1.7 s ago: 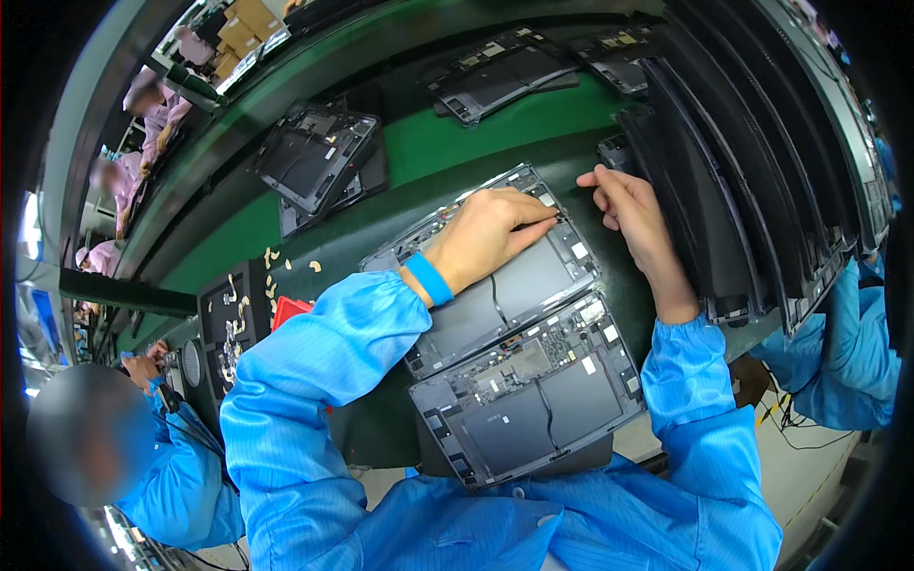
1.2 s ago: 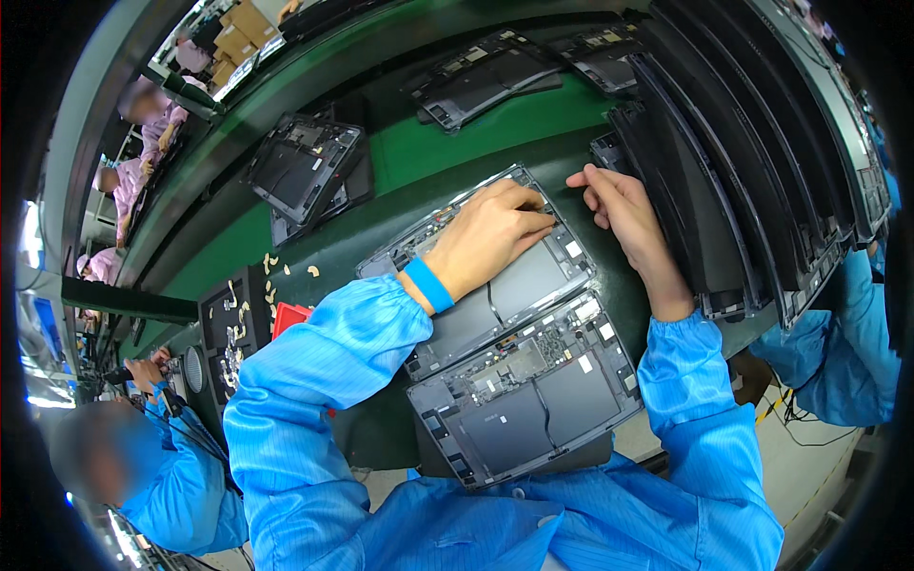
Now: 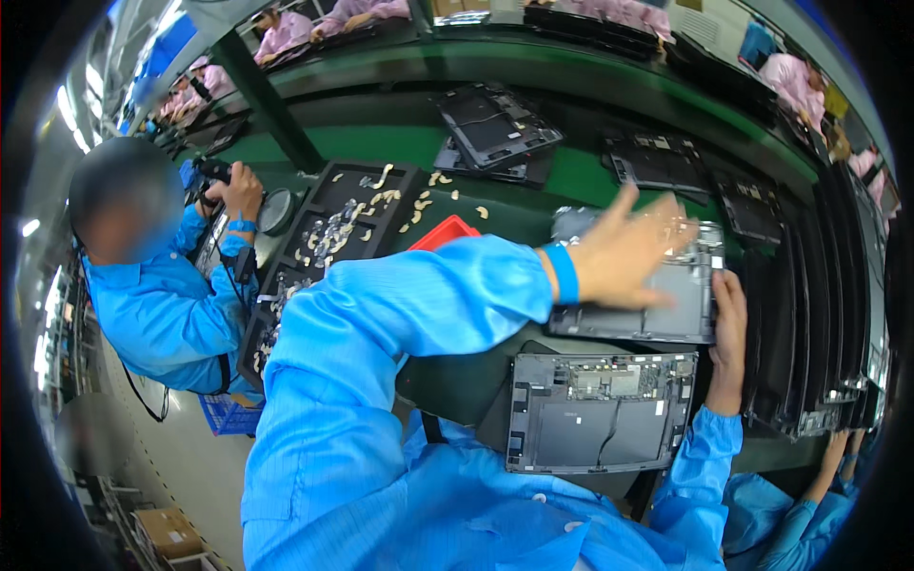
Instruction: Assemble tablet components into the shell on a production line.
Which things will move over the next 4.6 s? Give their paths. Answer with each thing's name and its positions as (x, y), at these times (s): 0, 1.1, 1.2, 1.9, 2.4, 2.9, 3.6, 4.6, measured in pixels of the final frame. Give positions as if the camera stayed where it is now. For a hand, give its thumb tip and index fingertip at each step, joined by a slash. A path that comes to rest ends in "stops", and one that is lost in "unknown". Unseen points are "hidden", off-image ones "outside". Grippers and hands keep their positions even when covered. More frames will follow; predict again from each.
open gray tablet shell: (636, 278) (352, 122) (352, 122) (352, 122) (352, 122) hidden hidden hidden
small stack of tablet shells with foam pads: (496, 126) (477, 127) (479, 124) (466, 53) (493, 86) (454, 122) (460, 65) (703, 516)
open gray tablet shell: (600, 411) (600, 411) (600, 411) (600, 411) (600, 411) (595, 397) (602, 388) hidden
left hand: (658, 296)/(681, 222) (460, 133)/(428, 152) (462, 132)/(434, 151) (411, 45)/(429, 56) (451, 78)/(462, 91) (447, 128)/(446, 132) (394, 57)/(419, 66) (573, 501)/(628, 460)
right hand: (718, 274)/(707, 278) (711, 265)/(689, 263) (711, 266)/(690, 264) (694, 241)/(679, 232) (697, 273)/(665, 253) (648, 423)/(669, 398) (658, 390)/(673, 384) (700, 530)/(773, 476)

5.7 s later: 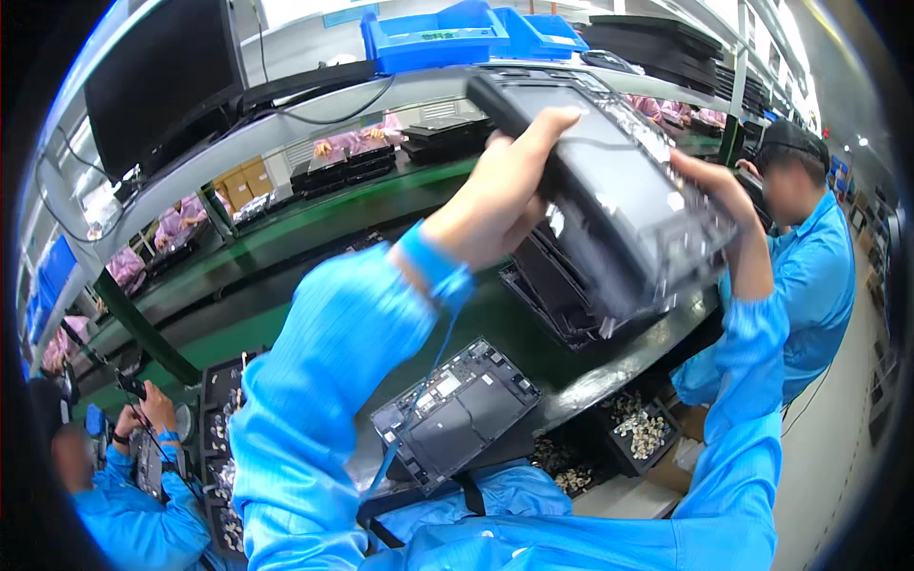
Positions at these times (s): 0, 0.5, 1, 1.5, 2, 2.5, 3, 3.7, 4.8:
small stack of tablet shells with foam pads: (614, 186) (600, 142) (610, 146) (593, 142) stops
open gray tablet shell: (457, 414) (457, 414) (457, 414) (457, 414) (439, 365) (427, 365) stops
small black flex cable: hidden hidden hidden hidden hidden hidden (355, 390) (400, 387) (352, 410)
left hand: (569, 134)/(579, 160) (579, 134)/(517, 126) (577, 124)/(520, 121) (446, 447)/(407, 365) (358, 447)/(339, 425) (244, 367)/(239, 369) (361, 405)/(363, 395) (395, 397)/(386, 383) (346, 413)/(338, 403)
right hand: (681, 166)/(657, 172) (637, 129)/(635, 142) (626, 128)/(627, 119) (360, 288)/(357, 205) (481, 427)/(462, 386) (472, 423)/(465, 386) (368, 417)/(350, 385) (413, 400)/(401, 388) (365, 416)/(355, 407)

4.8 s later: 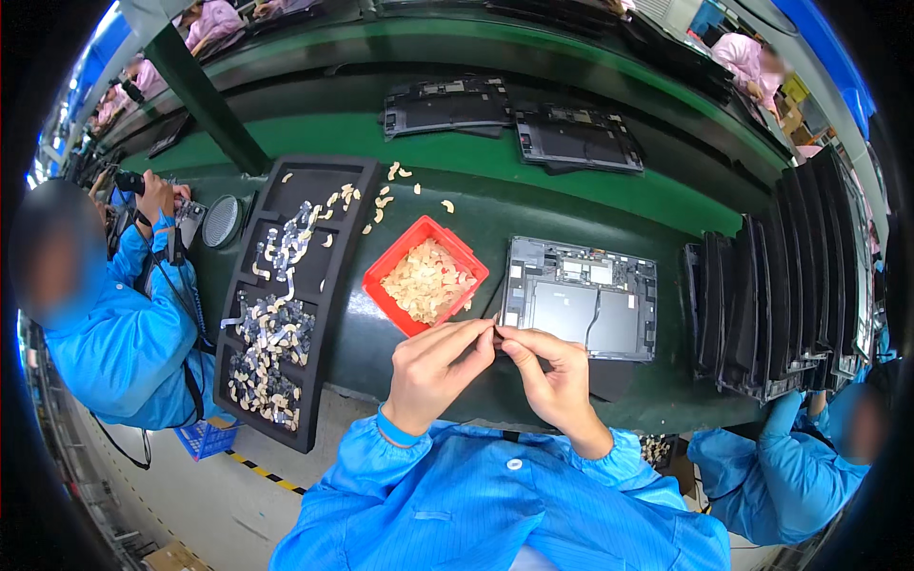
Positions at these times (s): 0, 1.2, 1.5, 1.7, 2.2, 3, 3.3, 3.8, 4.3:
open gray tablet shell: (446, 107) (446, 107) (446, 107) (446, 107) (406, 103) (397, 61) (584, 138) (611, 217) (610, 239)
small black flex cable: (496, 331) (526, 287) (514, 311) (538, 319) (654, 353) (636, 355) (642, 361) (643, 360) (648, 325)
left hand: (487, 334)/(486, 319) (414, 260)/(409, 236) (504, 308)/(506, 306) (541, 342)/(530, 339) (362, 102)/(318, 98) (332, 47)/(332, 52) (505, 91)/(500, 96) (540, 205)/(538, 159) (532, 347)/(478, 301)
right hand: (506, 345)/(498, 327) (541, 316)/(533, 290) (525, 319)/(518, 289) (547, 316)/(537, 295) (656, 357)/(658, 343) (638, 364)/(641, 352) (644, 367)/(647, 357) (646, 362)/(648, 352) (652, 328)/(651, 317)

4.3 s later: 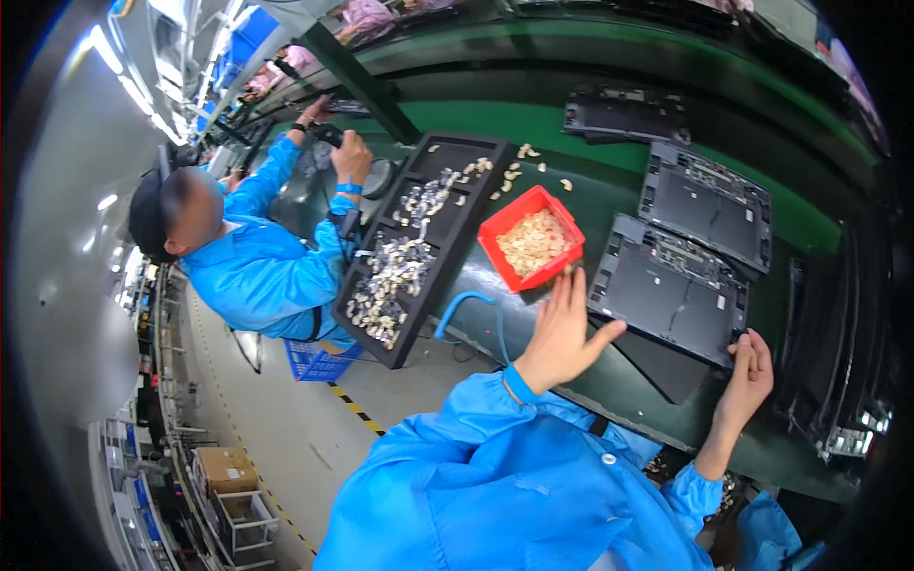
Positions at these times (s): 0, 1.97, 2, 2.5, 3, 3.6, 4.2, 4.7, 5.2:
open gray tablet shell: (671, 290) (658, 361) stops
small black flex cable: (740, 338) (706, 365) (706, 365) (707, 357) (710, 358) (716, 373) stops
left hand: (617, 324)/(577, 269) (668, 342)/(696, 345) (668, 341)/(696, 345) (672, 341)/(700, 344) (673, 339)/(704, 343) (701, 385)/(716, 378) (704, 385)/(717, 380) (709, 387)/(721, 381) (714, 386)/(726, 374)
right hand: (742, 341)/(746, 331) (713, 356)/(712, 357) (713, 355)/(712, 357) (712, 354)/(710, 356) (732, 354)/(738, 350) (758, 387)/(763, 381) (744, 390)/(749, 383) (726, 390)/(727, 385) (732, 385)/(727, 390)

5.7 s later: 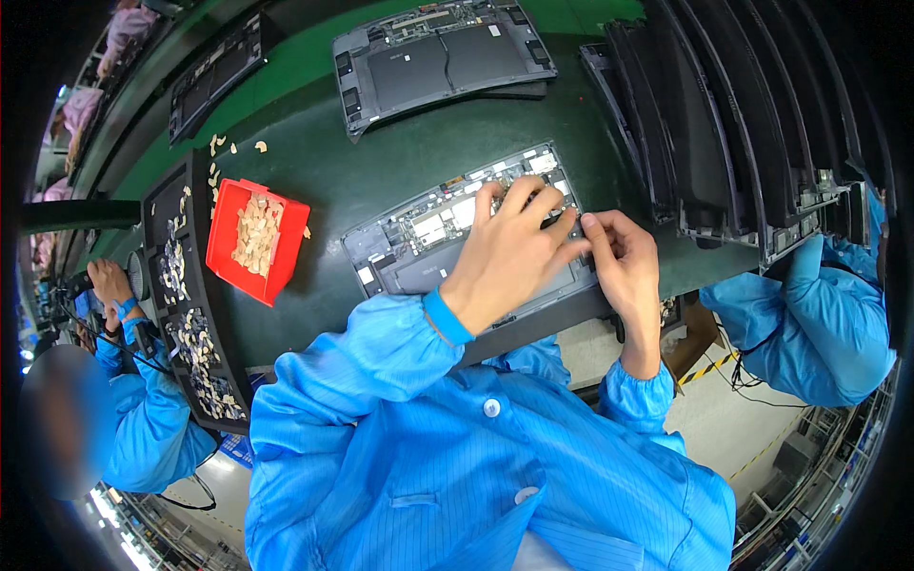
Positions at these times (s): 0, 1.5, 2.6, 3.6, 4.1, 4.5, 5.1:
open gray tablet shell: (474, 253) (504, 281) (262, 40) (169, 100) stops
open gray tablet shell: (217, 76) (217, 76) (135, 78) (485, 224) stops
small black flex cable: hidden hidden hidden hidden (403, 212) (362, 263) (365, 241)
left hand: (570, 249)/(567, 216) (295, 166)/(272, 91) (110, 123)/(120, 117) (146, 212)/(139, 204) (380, 289)/(362, 261) (362, 267)/(355, 233) (360, 250)/(348, 222)
right hand: (586, 220)/(584, 227) (662, 281)/(669, 233) outside (548, 233)/(545, 211) (383, 238)/(371, 226) (367, 291)/(369, 303) (377, 261)/(363, 245)

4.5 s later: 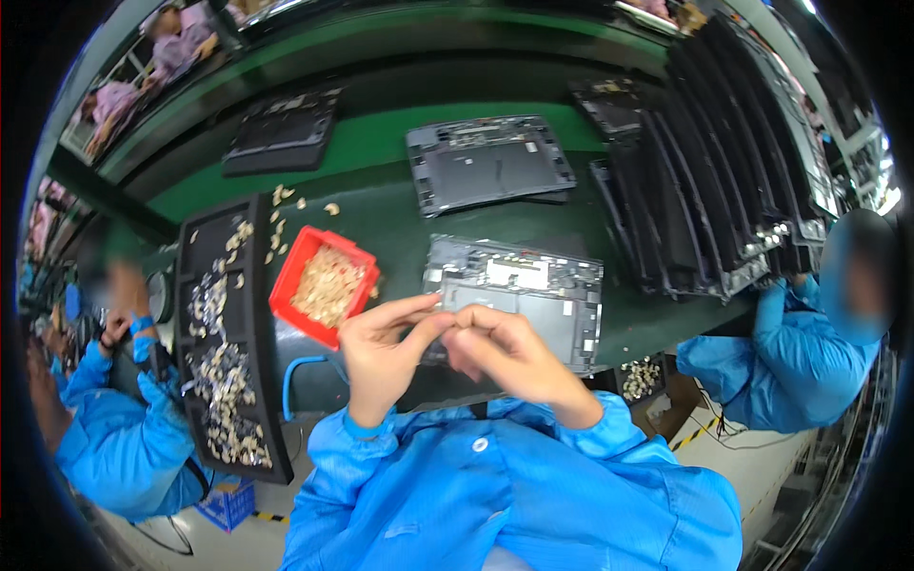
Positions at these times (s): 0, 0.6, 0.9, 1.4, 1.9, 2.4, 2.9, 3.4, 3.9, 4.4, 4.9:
open gray tablet shell: (517, 303) (517, 303) (517, 303) (517, 303) (517, 303) (517, 303) (517, 303) (517, 303) (517, 303) (517, 303) (499, 361)
small black flex cable: (447, 315) (447, 300) (442, 308) (413, 323) (414, 295) (409, 307) (413, 277) (418, 314) (412, 271) (487, 314) (584, 336)
left hand: (443, 320)/(438, 294) (440, 307)/(432, 284) (430, 313)/(437, 295) (370, 302)/(385, 298) (393, 306)/(387, 289) (384, 315)/(385, 301) (327, 282)/(320, 265) (406, 325)/(402, 308) (319, 283)/(312, 270) (487, 328)/(485, 322) (512, 347)/(523, 308)
right hand: (458, 334)/(451, 347) (456, 317)/(446, 303) (450, 321)/(436, 310) (433, 320)/(417, 308) (424, 311)/(413, 279) (420, 327)/(406, 295) (430, 300)/(417, 287) (432, 325)/(416, 313) (439, 301)/(419, 277) (493, 303)/(479, 287) (589, 325)/(587, 321)

